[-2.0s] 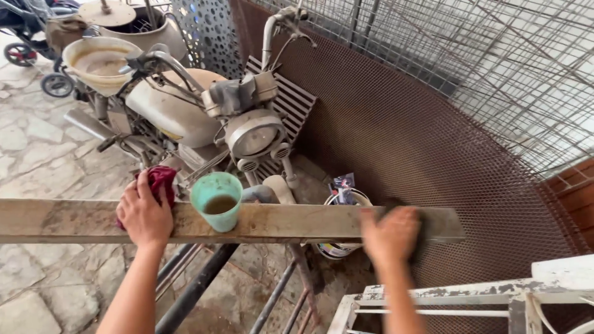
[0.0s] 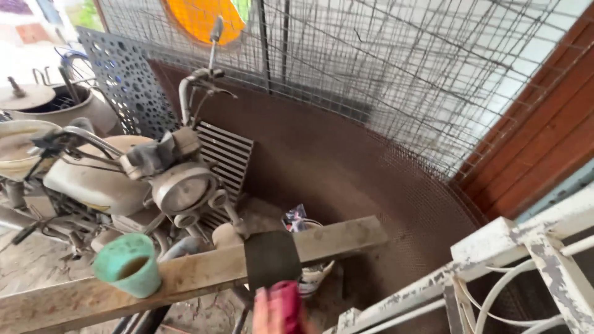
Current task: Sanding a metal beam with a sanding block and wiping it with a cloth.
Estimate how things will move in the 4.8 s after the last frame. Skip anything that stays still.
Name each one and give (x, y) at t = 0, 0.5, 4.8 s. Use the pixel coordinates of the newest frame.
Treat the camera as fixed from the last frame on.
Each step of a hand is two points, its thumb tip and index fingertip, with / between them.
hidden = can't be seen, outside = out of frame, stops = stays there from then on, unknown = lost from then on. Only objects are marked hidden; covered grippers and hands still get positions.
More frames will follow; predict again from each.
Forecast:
dark sandpaper sheet: (272, 259) (272, 259) outside
dark red cloth: (286, 306) (375, 246) outside
left hand: (301, 299)/(278, 296) (283, 298)/(290, 269) outside
right hand: (286, 293)/(277, 286) (394, 233)/(392, 218) outside

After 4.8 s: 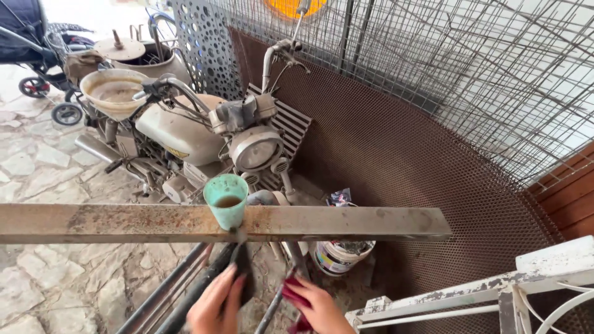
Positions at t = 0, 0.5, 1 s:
dark sandpaper sheet: (242, 271) (291, 226) (292, 224)
dark red cloth: (298, 302) (363, 296) (297, 278)
left hand: (240, 282)/(236, 270) (300, 266)/(305, 232) (264, 292)/(284, 276)
right hand: (292, 302)/(284, 284) (373, 293)/(366, 285) unknown

